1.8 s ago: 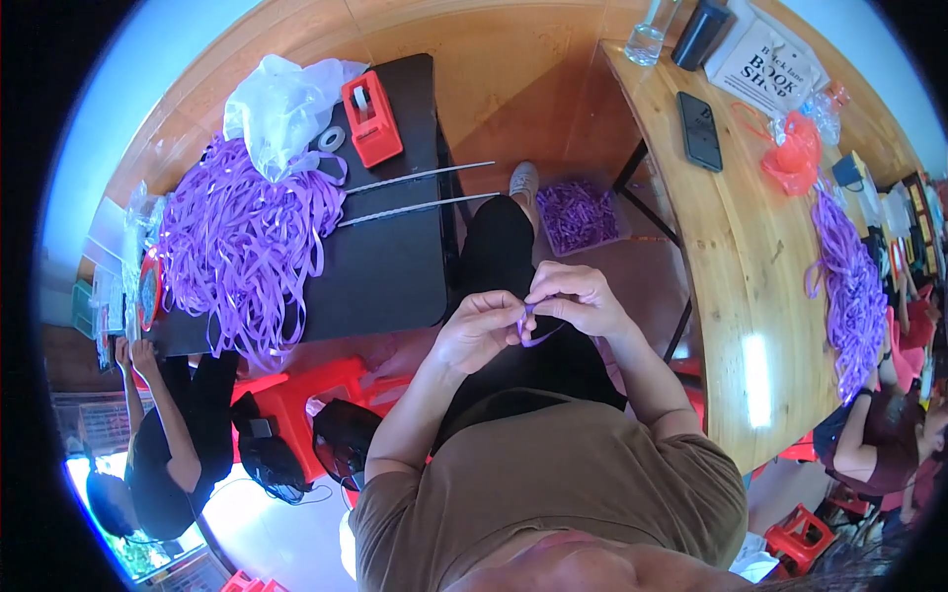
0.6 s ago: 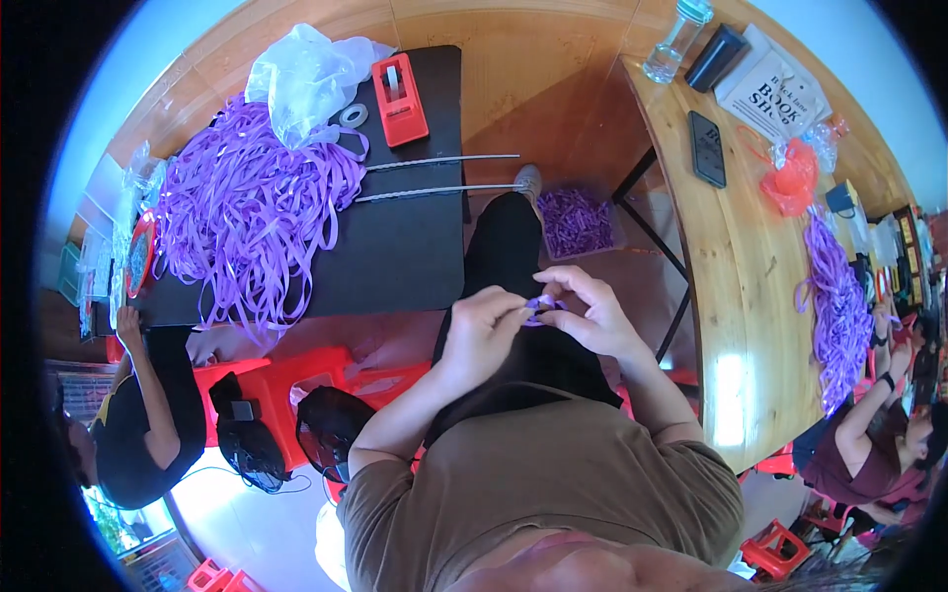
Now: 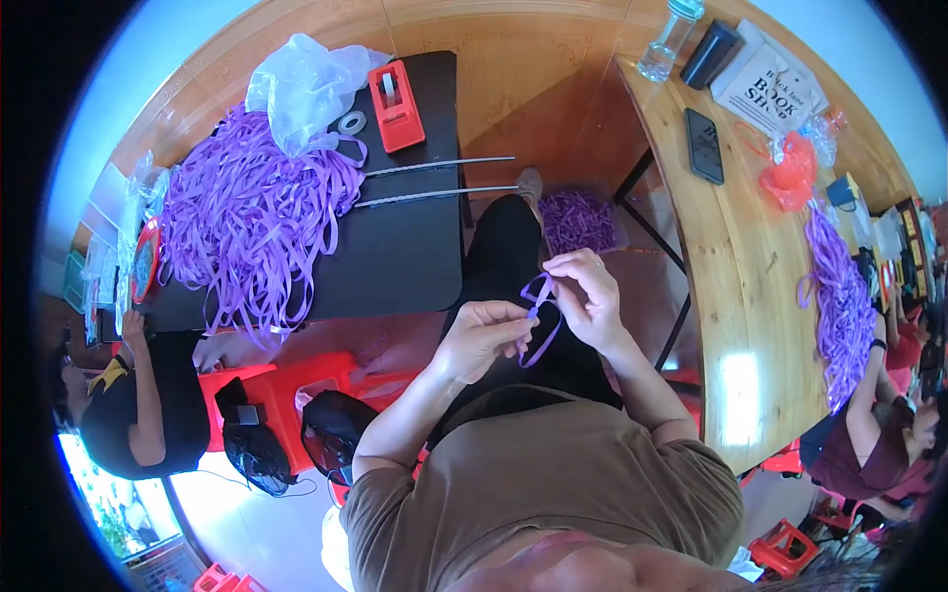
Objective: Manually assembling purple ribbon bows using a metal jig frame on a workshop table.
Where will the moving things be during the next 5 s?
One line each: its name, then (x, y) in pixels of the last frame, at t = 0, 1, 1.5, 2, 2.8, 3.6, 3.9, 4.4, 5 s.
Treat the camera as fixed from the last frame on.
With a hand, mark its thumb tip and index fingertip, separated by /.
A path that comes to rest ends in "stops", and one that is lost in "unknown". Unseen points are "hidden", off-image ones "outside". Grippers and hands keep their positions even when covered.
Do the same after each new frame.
purple ribbon loop: (539, 308) (528, 206) (488, 189) (497, 229) (490, 243) (485, 245) stops
left hand: (527, 324)/(534, 323) (524, 230)/(527, 220) (490, 206)/(489, 193) (513, 277)/(522, 274) (452, 317)/(474, 310) (473, 333)/(477, 310) (461, 349)/(460, 312) (488, 357)/(484, 335) (462, 340)/(464, 314)
right hand: (556, 288)/(554, 274) (535, 172)/(530, 151) (475, 159)/(471, 145) (499, 257)/(495, 247) (504, 327)/(498, 341) (491, 343)/(495, 362) (494, 331)/(498, 347) (492, 341)/(498, 355) (490, 346)/(498, 357)

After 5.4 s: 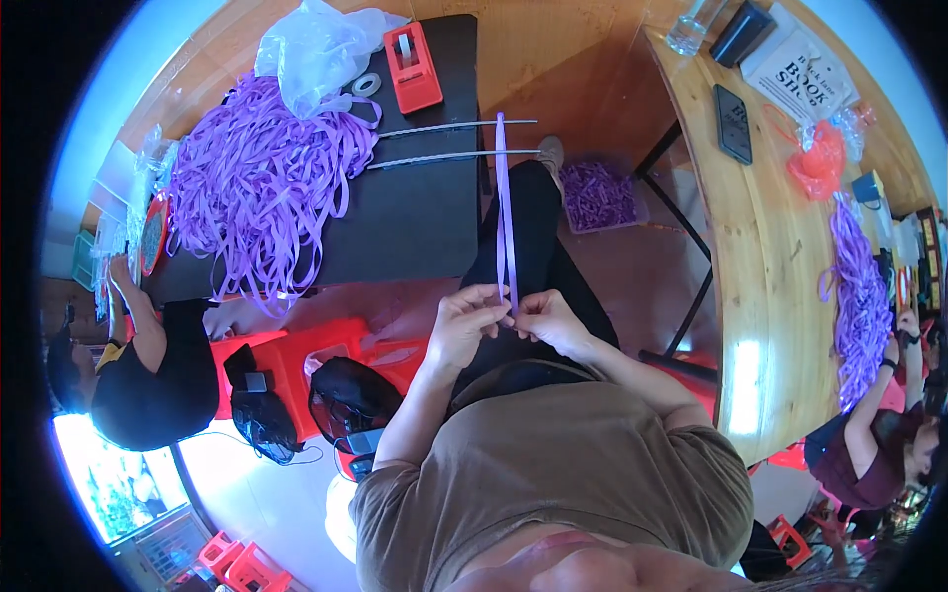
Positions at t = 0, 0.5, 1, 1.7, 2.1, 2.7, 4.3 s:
purple ribbon loop: (504, 212) (522, 218) (608, 211) (580, 275) (571, 283) (569, 291) (564, 267)
left hand: (503, 310)/(506, 292) (524, 274)/(529, 272) (570, 173)/(580, 173) (565, 263)/(579, 275) (560, 274)/(571, 282) (553, 288)/(556, 281) (557, 260)/(569, 262)
right hand: (514, 321)/(517, 330) (543, 313)/(545, 315) (642, 273)/(641, 271) (591, 276)/(585, 251) (583, 277)/(578, 266) (571, 283)/(572, 280) (576, 249)/(577, 231)

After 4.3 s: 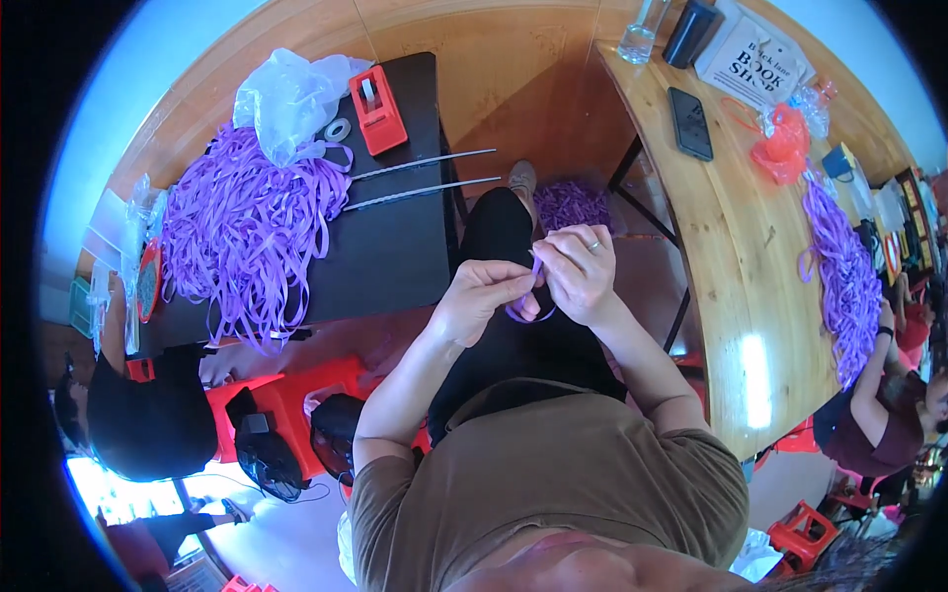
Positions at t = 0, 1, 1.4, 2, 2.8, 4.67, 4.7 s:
purple ribbon loop: (533, 284) (475, 261) (470, 219) (489, 252) (523, 250) (534, 283) (534, 283)
left hand: (526, 279)/(538, 280) (434, 234)/(452, 198) (432, 200)/(416, 147) (385, 225)/(402, 180) (429, 237)/(450, 214) (526, 299)/(534, 282) (527, 298)/(535, 282)
right hand: (543, 267)/(541, 249) (539, 253)/(541, 253) (546, 285)/(546, 280) (584, 274)/(582, 266) (609, 255)/(610, 257) (545, 265)/(542, 256) (545, 265)/(542, 255)

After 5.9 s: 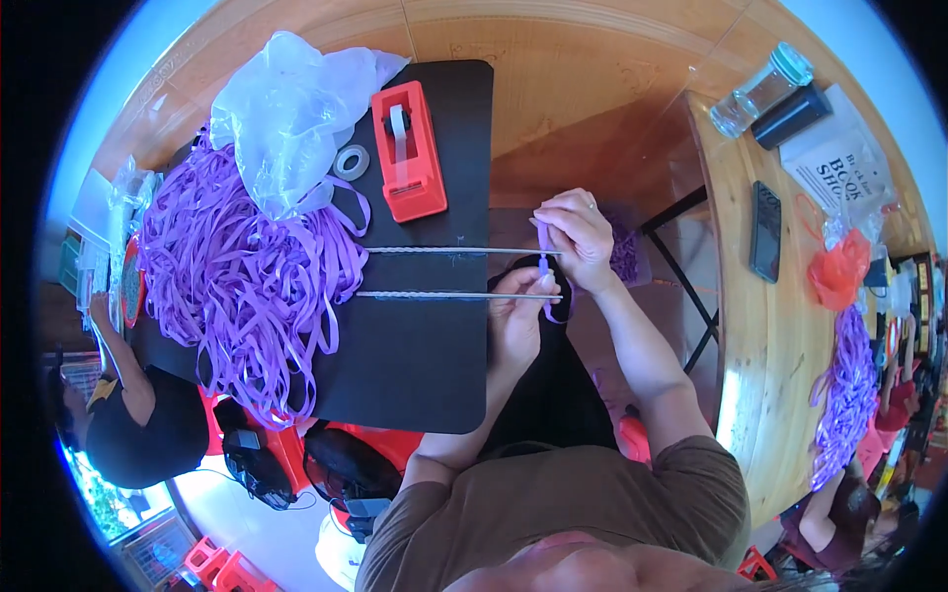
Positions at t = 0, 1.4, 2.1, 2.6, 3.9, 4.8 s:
purple ribbon loop: (545, 266) (527, 298) (516, 351) stops
left hand: (543, 282)/(546, 273) (536, 353)/(540, 347) (512, 398)/(513, 394) (514, 405)/(516, 400) (517, 393)/(510, 391) (511, 384)/(517, 378)
right hand: (544, 226)/(544, 218) (520, 304)/(520, 301) (519, 417)/(519, 417) (511, 437)/(513, 438) (508, 453)/(515, 454) (510, 451)/(514, 452)

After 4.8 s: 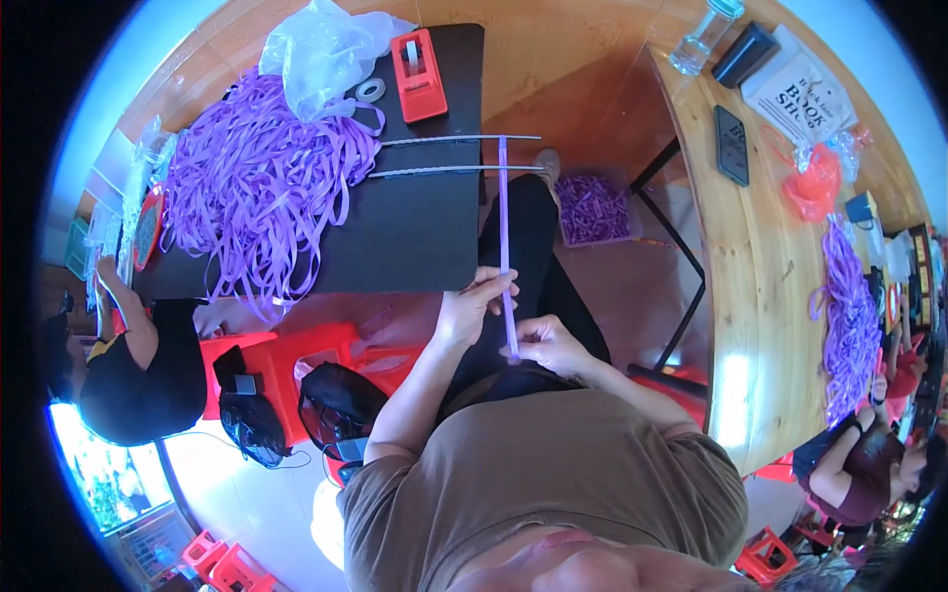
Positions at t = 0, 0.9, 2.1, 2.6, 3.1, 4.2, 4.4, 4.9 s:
purple ribbon loop: (505, 249) (506, 228) (505, 133) (508, 165) (508, 175) (512, 199) (511, 193) (515, 201)
left hand: (505, 278)/(511, 274) (505, 288)/(514, 286) (522, 217)/(525, 201) (507, 173)/(490, 152) (508, 188)/(519, 184) (514, 201)/(521, 196) stops
right hand: (506, 353)/(510, 355) (515, 258)/(507, 241) (510, 103)/(505, 111) (506, 165)/(502, 172) (525, 208)/(524, 221) (532, 267)/(530, 251) (540, 260)/(544, 237) (529, 275)/(530, 265)

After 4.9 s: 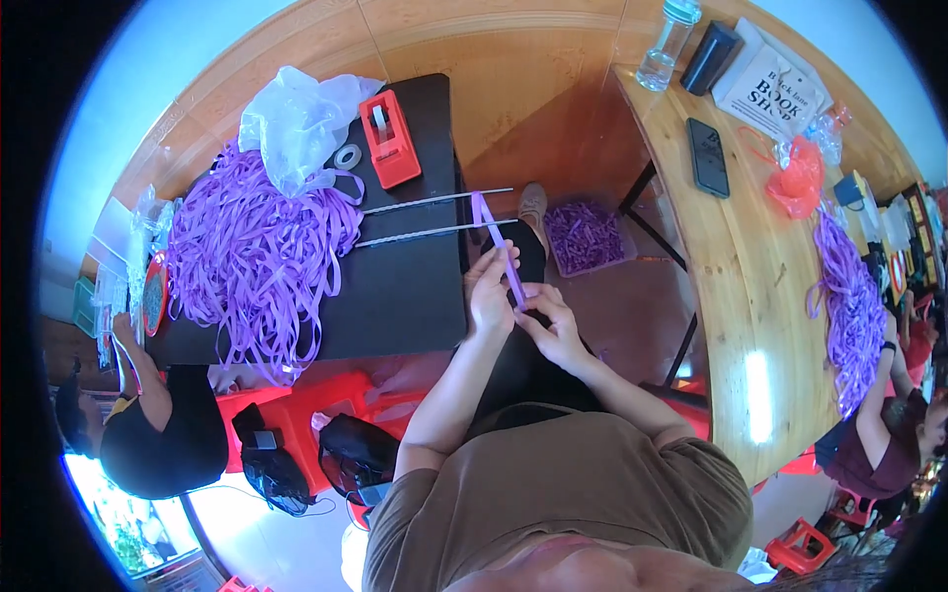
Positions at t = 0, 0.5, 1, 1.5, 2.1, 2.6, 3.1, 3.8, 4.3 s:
purple ribbon loop: (499, 249) (492, 245) (489, 247) (488, 248) (470, 203) (491, 216) (484, 218) (480, 212) (477, 212)
left hand: (498, 253)/(508, 245) (505, 296)/(513, 293) (499, 307)/(509, 305) (501, 329)/(509, 329) (513, 297)/(501, 274) (496, 231)/(478, 211) (485, 218)/(486, 208) stops
right hand: (521, 319)/(521, 309) (513, 349)/(506, 321) (528, 300)/(521, 285) (507, 316)/(496, 303) (483, 188)/(478, 182) (487, 191)/(488, 194) (508, 224)/(500, 217) (494, 242)/(491, 233) (497, 243)/(495, 244)

